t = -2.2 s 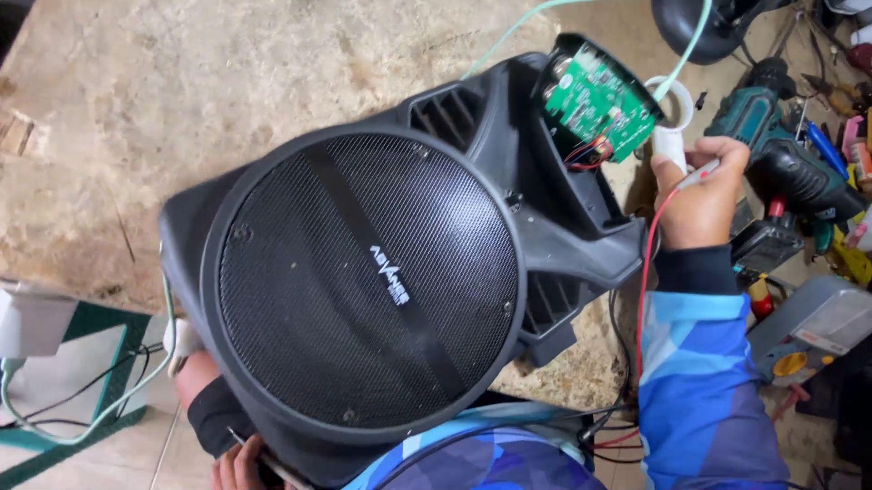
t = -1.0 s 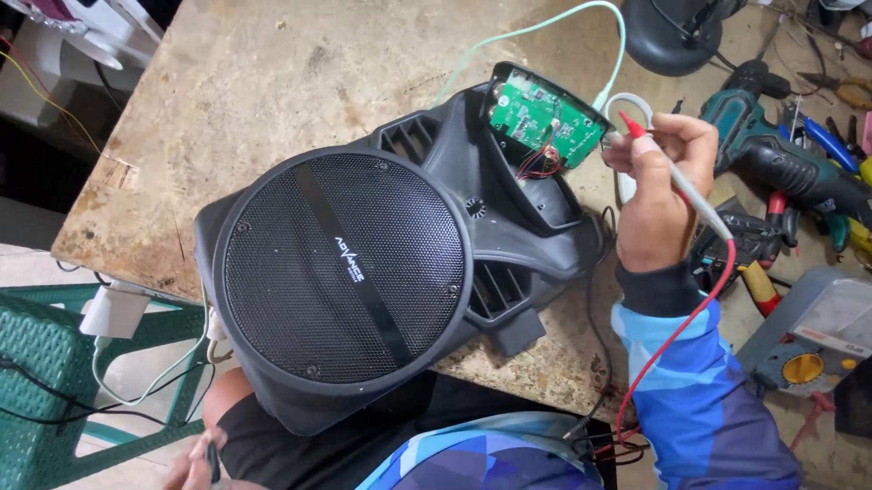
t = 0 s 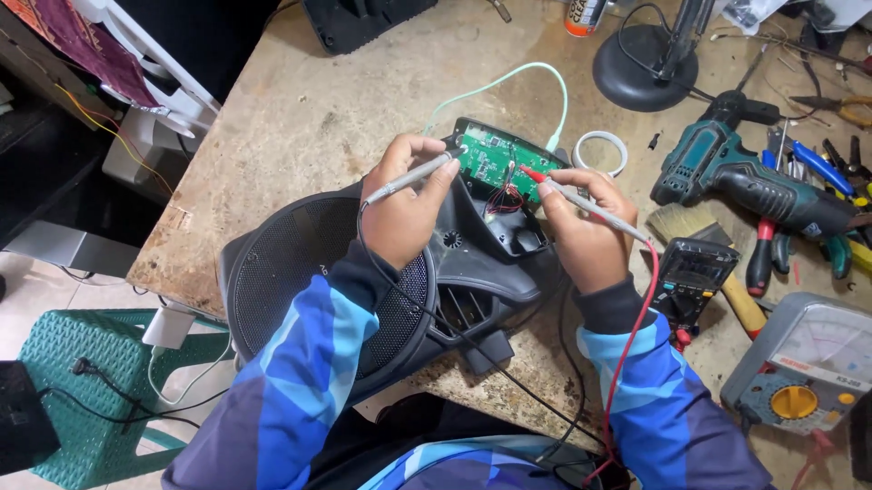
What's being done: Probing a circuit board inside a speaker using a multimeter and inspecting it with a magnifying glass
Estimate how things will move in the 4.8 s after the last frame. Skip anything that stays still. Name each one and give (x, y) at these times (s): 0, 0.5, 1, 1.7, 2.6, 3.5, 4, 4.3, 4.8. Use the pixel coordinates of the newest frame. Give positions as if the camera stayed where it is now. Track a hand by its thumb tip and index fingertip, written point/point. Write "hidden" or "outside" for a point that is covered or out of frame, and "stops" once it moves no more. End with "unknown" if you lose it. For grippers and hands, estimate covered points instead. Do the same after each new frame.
red-tipped multimeter probe: (583, 204) (561, 202) stops
black-tipped multimeter probe: (413, 177) (440, 180) (444, 178) (443, 174) (442, 175) (442, 175) (444, 175) stops
left hand: (455, 165)/(444, 152) (480, 175)/(467, 166) stops
right hand: (544, 188)/(550, 174) (529, 190)/(532, 177) (534, 188)/(536, 177) (524, 192)/(528, 181) stops

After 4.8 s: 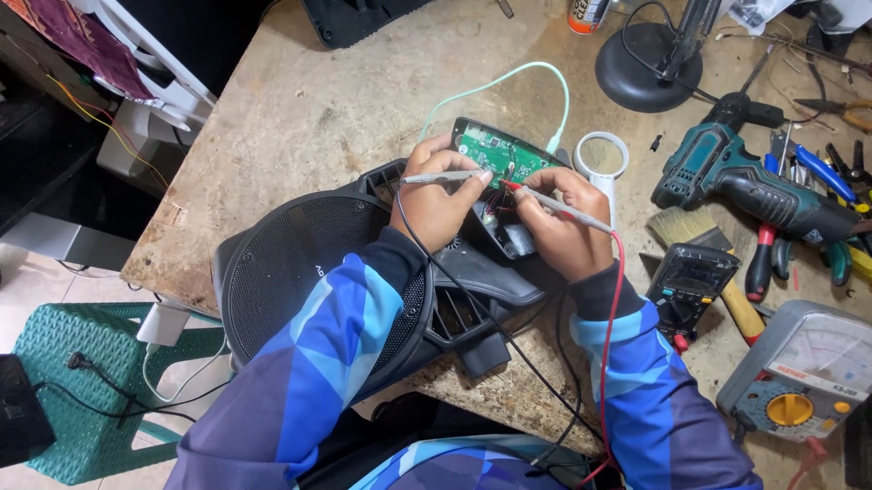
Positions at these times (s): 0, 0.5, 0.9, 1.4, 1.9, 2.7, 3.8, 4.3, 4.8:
red-tipped multimeter probe: (559, 207) (558, 207) (556, 207) (556, 206) (557, 207) (571, 208) (542, 216) (550, 209) (638, 205)
right hand: (521, 193)/(526, 190) (522, 193)/(527, 190) (522, 193)/(525, 190) (522, 193)/(525, 190) (521, 192)/(526, 189) (535, 199)/(532, 197) (521, 206)/(534, 190) (531, 205)/(538, 192) (610, 159)/(587, 148)

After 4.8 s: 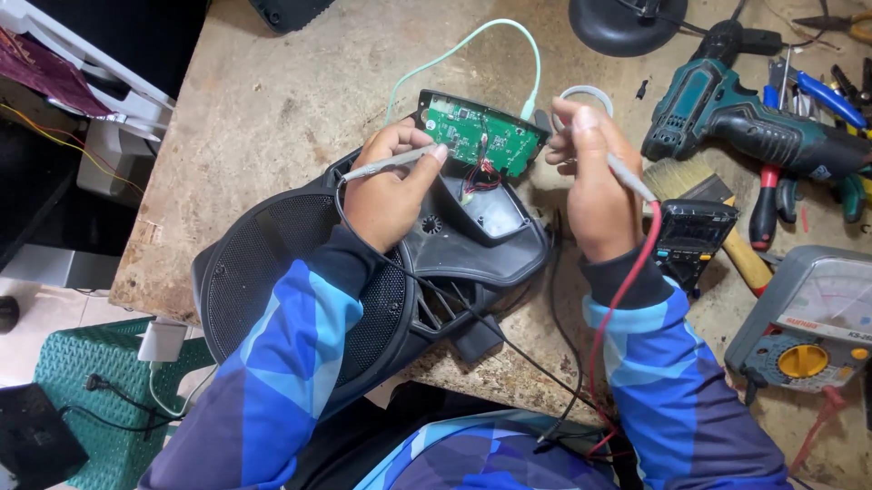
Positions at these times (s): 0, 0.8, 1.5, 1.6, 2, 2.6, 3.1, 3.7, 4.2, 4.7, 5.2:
red-tipped multimeter probe: (616, 166) (547, 209) (533, 218) (536, 218) (516, 222) (583, 186) (601, 196) (572, 230) (370, 127) (461, 144) (471, 152)
black-tipped multimeter probe: (394, 162) (441, 167) (467, 139) (467, 136) (470, 136) (437, 115) (391, 115) (515, 294) (619, 211) (582, 180) (560, 184)
left hand: (439, 152)/(425, 148) (483, 166)/(476, 152) (495, 153)/(481, 143) (495, 151)/(481, 142) (493, 150)/(481, 141) (492, 137)/(482, 133) (445, 128)/(460, 123) (509, 226)/(516, 219) (418, 120)/(423, 108) (488, 154)/(486, 147) (488, 158)/(491, 151)
right hand: (580, 119)/(556, 108) (518, 188)/(519, 171) (509, 191)/(507, 178) (509, 191)/(508, 177) (487, 209)/(486, 197) (542, 164)/(550, 135) (549, 168)/(562, 147) (526, 235)/(520, 204) (571, 166)/(576, 136) (530, 168)/(530, 146) (521, 168)/(519, 153)

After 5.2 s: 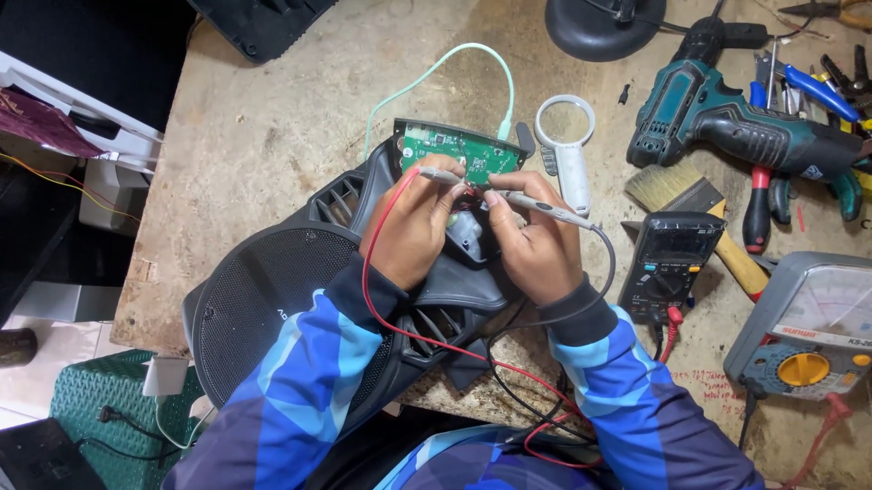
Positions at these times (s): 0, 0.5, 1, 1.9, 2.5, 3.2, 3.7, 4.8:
red-tipped multimeter probe: (443, 178) (395, 154) (410, 165) (404, 171) (404, 183) (400, 176) (431, 166) (444, 176)
black-tipped multimeter probe: (535, 206) (553, 206) (561, 220) (587, 216) (560, 238) (574, 224) (540, 211) (528, 208)
left hand: (461, 184)/(464, 176) (439, 170)/(439, 163) (453, 185)/(459, 176) (437, 180)/(445, 173) (448, 195)/(455, 186) (441, 192)/(446, 184) (454, 175)/(454, 170) (459, 181)/(459, 178)
right hand: (495, 191)/(492, 176) (514, 181)/(503, 163) (497, 201)/(510, 193) (527, 188)/(548, 177) (501, 213)/(516, 210) (510, 206)/(523, 193) (517, 194)/(517, 170) (492, 197)/(494, 183)

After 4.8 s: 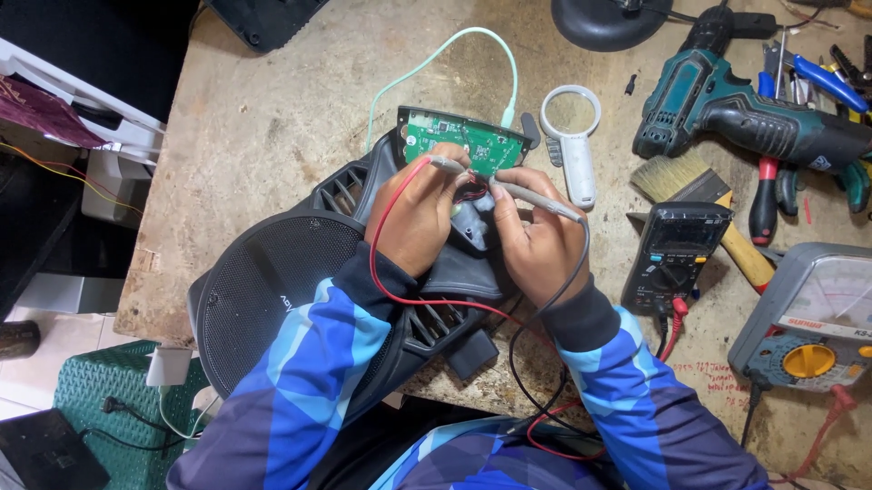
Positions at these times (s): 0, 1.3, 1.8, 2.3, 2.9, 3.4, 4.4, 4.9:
red-tipped multimeter probe: (450, 166) (435, 207) (436, 205) (435, 205) (431, 209) (345, 154) (408, 190) (415, 181)
black-tipped multimeter probe: (534, 199) (532, 205) (530, 205) (522, 199) (549, 204) (563, 176) (571, 200) (563, 177)
left hand: (465, 171)/(465, 168) (462, 194)/(453, 189) (462, 192)/(455, 188) (463, 192)/(453, 190) (459, 194)/(451, 191) (387, 137)/(379, 137) (444, 184)/(435, 177) (451, 174)/(441, 167)
right hand: (498, 187)/(500, 174) (497, 189)/(498, 173) (497, 188)/(497, 173) (497, 189)/(496, 176) (518, 176)/(515, 159) (532, 158)/(543, 160) (548, 166)/(546, 129) (513, 172)/(514, 168)

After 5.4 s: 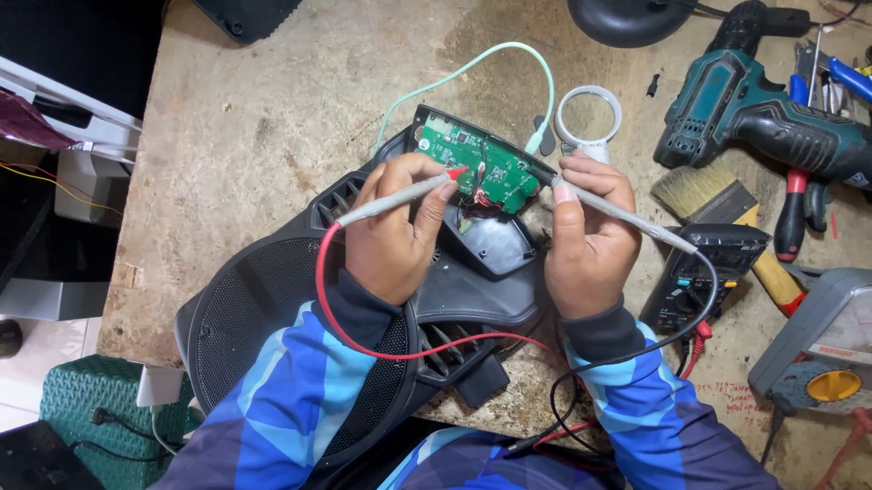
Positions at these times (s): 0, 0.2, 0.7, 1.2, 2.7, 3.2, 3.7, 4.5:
red-tipped multimeter probe: (402, 196) (401, 197) (401, 190) (374, 196) (635, 240) (635, 220) (623, 223) (616, 225)
black-tipped multimeter probe: (613, 211) (617, 210) (626, 208) (621, 212) (413, 237) (419, 198) (439, 169) (436, 169)
left hand: (451, 182)/(438, 178) (450, 182)/(438, 176) (452, 184)/(444, 174) (429, 182)/(428, 180) (471, 197)/(459, 183) (476, 179)/(473, 159) (500, 170)/(495, 161) (495, 169)/(488, 162)
right hand: (567, 184)/(566, 178) (566, 184)/(561, 179) (572, 185)/(568, 181) (574, 188)/(574, 178) (601, 193)/(617, 161) (586, 185)/(601, 166) (573, 187)/(574, 177) (562, 195)/(564, 190)

